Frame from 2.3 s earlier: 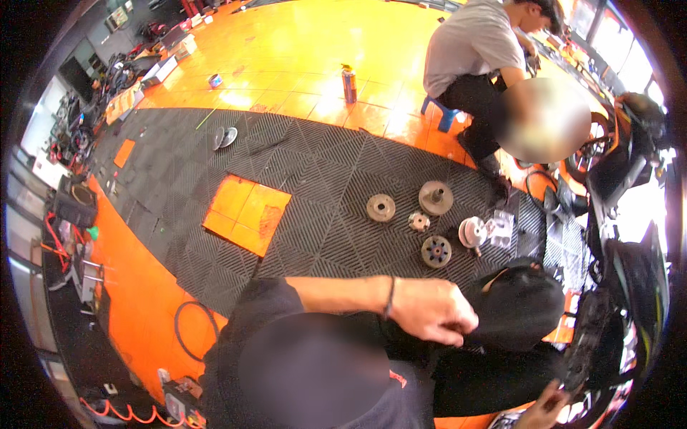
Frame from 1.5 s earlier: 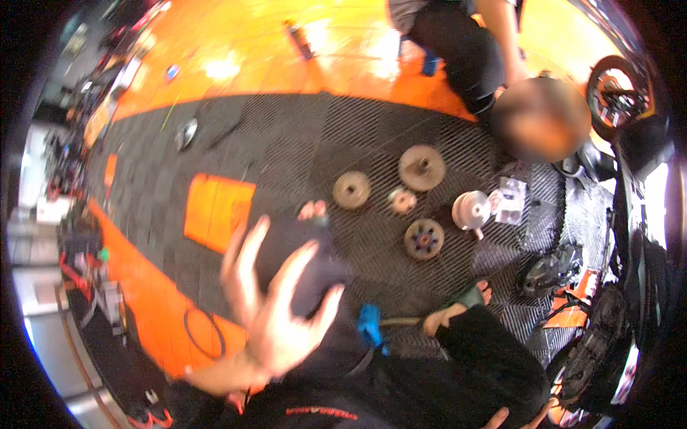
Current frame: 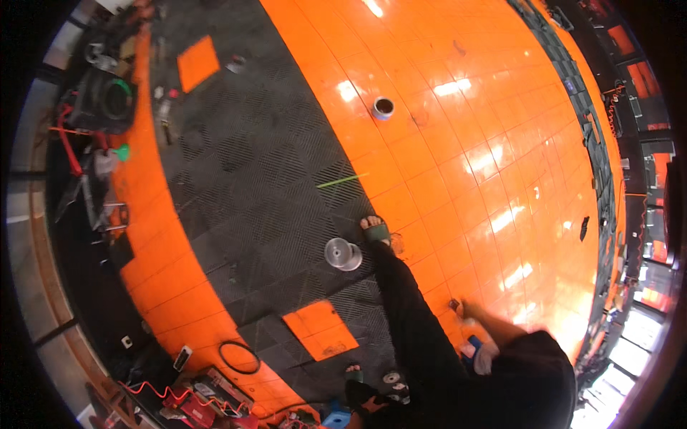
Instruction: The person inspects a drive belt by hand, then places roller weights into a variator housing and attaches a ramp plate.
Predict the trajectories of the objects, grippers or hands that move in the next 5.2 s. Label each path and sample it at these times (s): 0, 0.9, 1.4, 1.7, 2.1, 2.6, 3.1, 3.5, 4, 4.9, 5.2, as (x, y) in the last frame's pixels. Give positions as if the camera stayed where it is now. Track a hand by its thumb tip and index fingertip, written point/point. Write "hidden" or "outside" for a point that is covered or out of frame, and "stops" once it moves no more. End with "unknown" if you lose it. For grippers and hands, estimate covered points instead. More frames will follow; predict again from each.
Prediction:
blue grease can: (383, 108) (447, 302) outside outside outside outside outside outside outside hidden hidden
black toothed drive belt: (472, 395) (472, 395) (472, 395) (472, 395) (472, 395) (472, 395) (472, 395) (472, 395) (482, 394) outside outside
orange air blow gun with hose: hidden hidden hidden hidden hidden hidden (336, 418) (336, 418) (343, 415) outside outside
left hand: (371, 379)/(368, 369) (335, 342)/(329, 328) (318, 390)/(328, 372) (345, 407)/(354, 390) (360, 423)/(365, 406) outside outside (461, 390)/(470, 391) (481, 394)/(483, 392) outside outside
right hand: (453, 320)/(461, 299) (442, 301)/(450, 285) outside outside outside outside outside outside (344, 422)/(351, 425) outside outside

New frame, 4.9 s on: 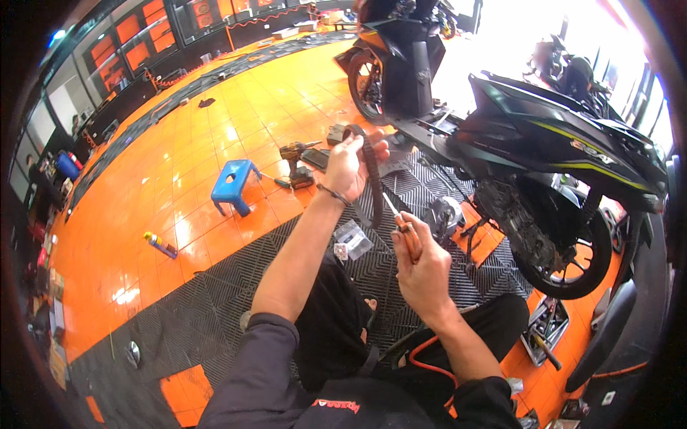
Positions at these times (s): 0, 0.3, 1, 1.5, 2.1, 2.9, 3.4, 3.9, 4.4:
black toothed drive belt: (367, 172) (326, 165) (297, 156) (322, 194) (244, 185) (235, 225) (215, 204) (194, 214) (184, 223)
orange air blow gun with hose: (407, 233) (376, 202) (340, 140) (369, 224) (287, 198) (255, 212) (259, 229) (222, 215) (218, 210)
left hand: (356, 135)/(370, 132) (330, 151)/(340, 140) (334, 182)/(334, 157) (297, 148)/(315, 151) (243, 179)/(263, 168) (203, 190)/(220, 173) (192, 188)/(206, 174) (207, 219)/(226, 207) (203, 243)/(228, 214)
right hand: (396, 234)/(406, 214) (363, 203)/(371, 191) (316, 151)/(330, 125) (349, 224)/(354, 209) (269, 201)/(276, 191) (241, 226)/(242, 201) (243, 236)/(250, 227) (206, 225)/(210, 211) (202, 227)/(205, 204)

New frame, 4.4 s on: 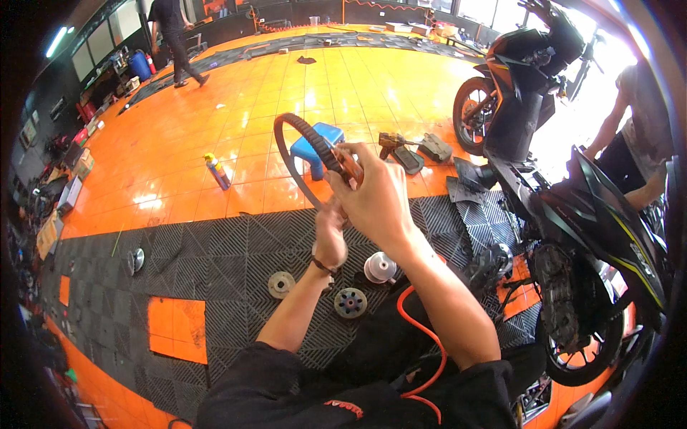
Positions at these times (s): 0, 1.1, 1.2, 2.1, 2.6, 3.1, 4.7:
black toothed drive belt: (311, 161) (304, 163) (304, 167) (309, 194) (313, 207) (284, 204) (406, 220)
orange air blow gun with hose: (349, 166) (343, 196) (340, 195) (344, 176) (343, 215) (330, 233) (475, 422)
left hand: (312, 191)/(344, 174) (301, 161)/(320, 145) (306, 175)/(321, 157) (344, 236)/(351, 222) (263, 181)/(293, 165) (258, 168)/(293, 162) (369, 247)/(385, 224)
right hand: (332, 175)/(344, 154) (335, 202)/(342, 188) (334, 199)/(341, 184) (333, 177)/(343, 170) (330, 226)/(338, 203) (318, 228)/(325, 221) (487, 414)/(482, 413)

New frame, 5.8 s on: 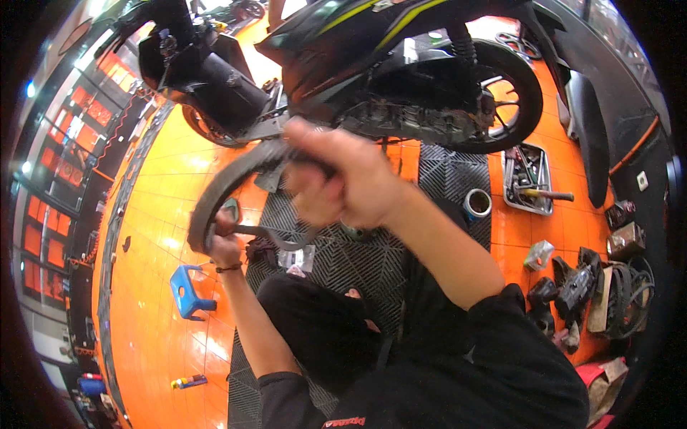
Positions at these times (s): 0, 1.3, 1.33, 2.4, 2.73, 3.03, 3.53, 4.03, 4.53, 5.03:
black toothed drive belt: (263, 195) (295, 231) (287, 234) (206, 316) (205, 312) (208, 314) (226, 358) (248, 347) (253, 343) (206, 353)
left hand: (193, 213)/(212, 223) (292, 224)/(288, 204) (281, 226)/(279, 208) (184, 287)/(175, 275) (186, 280)/(177, 274) (187, 290)/(175, 276) (208, 352)/(195, 316) (249, 361)/(242, 336) (257, 348)/(248, 332) (199, 359)/(196, 350)
right hand: (297, 122)/(317, 181) (298, 205)/(300, 183) (313, 211)/(315, 185) (482, 318)/(496, 314) (471, 295)/(482, 298) (361, 342)/(370, 303) (287, 332)/(285, 300) (290, 321)/(290, 298) (295, 317)/(294, 286) (365, 253)/(369, 203)

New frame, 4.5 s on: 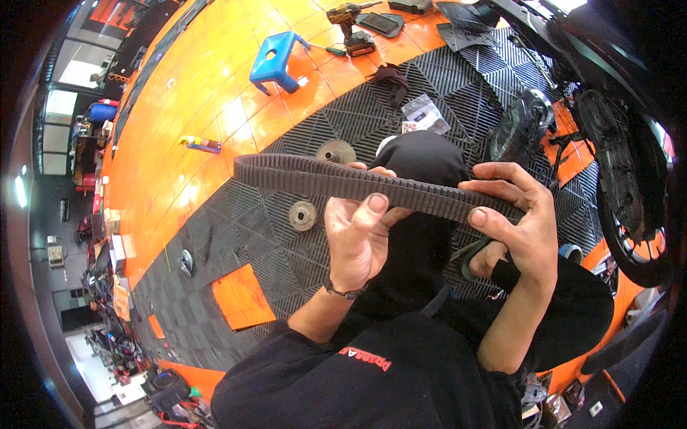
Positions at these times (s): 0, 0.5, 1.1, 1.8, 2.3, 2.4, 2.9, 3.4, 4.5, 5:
black toothed drive belt: (370, 189) (271, 144) (421, 95) (458, 94) stops
small clear plastic case: hidden (405, 133) hidden hidden (408, 107) (418, 112) (454, 137) (450, 139) (447, 154) (364, 121)
bunch of orange roller weights: hidden (405, 133) hidden hidden (406, 109) (414, 116) (451, 146) (452, 149) (451, 166) (461, 166)
left hand: (367, 199)/(363, 163) (250, 144)/(253, 128) (426, 90)/(380, 86) (410, 124)/(387, 108) (420, 119)/(404, 92) (431, 123)/(425, 91) (458, 131)/(456, 110) (455, 135)/(445, 114) (445, 163)/(461, 151) (393, 126)/(380, 97)
right hand: (469, 216)/(479, 173) (580, 241)/(601, 200) (617, 317)/(620, 311) (634, 297)/(633, 289) (534, 167)/(531, 152) (496, 144)/(491, 134) (468, 130)/(463, 115) (476, 125)/(461, 119) (462, 133)/(447, 132) (467, 134)/(463, 146)

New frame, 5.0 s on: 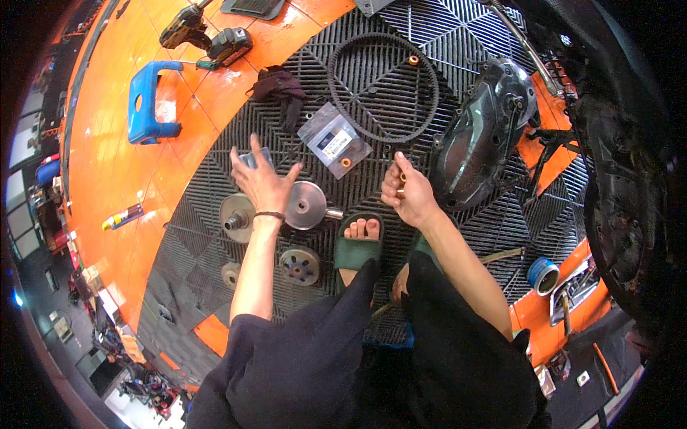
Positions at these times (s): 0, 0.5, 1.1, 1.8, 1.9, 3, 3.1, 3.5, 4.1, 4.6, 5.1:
bunch of orange roller weights: (401, 182) (421, 202) (425, 194) (414, 195) (412, 196) (404, 224) (399, 227) (394, 218) (409, 219) (406, 224) (396, 240)
orange roller weight: (412, 60) hidden hidden (365, 183) (370, 192) hidden hidden hidden hidden hidden hidden
orange roller weight: (346, 163) (346, 163) (346, 163) (352, 196) hidden hidden hidden hidden hidden hidden hidden
silver pulley face disc: (303, 205) (303, 205) (303, 205) (303, 205) (303, 205) (303, 205) (303, 205) (313, 163) stops
silver variator housing: hidden hidden hidden hidden hidden hidden hidden (300, 211) (297, 206) (343, 230) (355, 236)
left hand: (294, 161)/(261, 132) (420, 60)/(412, 47) (332, 160)/(326, 153) (354, 177)/(365, 182) (356, 183)/(369, 191) (332, 232)/(304, 192) (319, 227)/(292, 181) (336, 182)/(303, 134) (315, 221)/(284, 186) (300, 208)/(364, 195) (318, 200)/(387, 214)
right hand: (401, 153)/(397, 175) (428, 170)/(417, 190) (434, 173)/(407, 170) (420, 175)/(396, 174) (417, 177)/(394, 175) (396, 201)/(387, 206) (392, 208)/(384, 209) (387, 222)/(381, 205) (396, 224)/(386, 207) (380, 232)/(383, 220) (385, 250)/(382, 240)

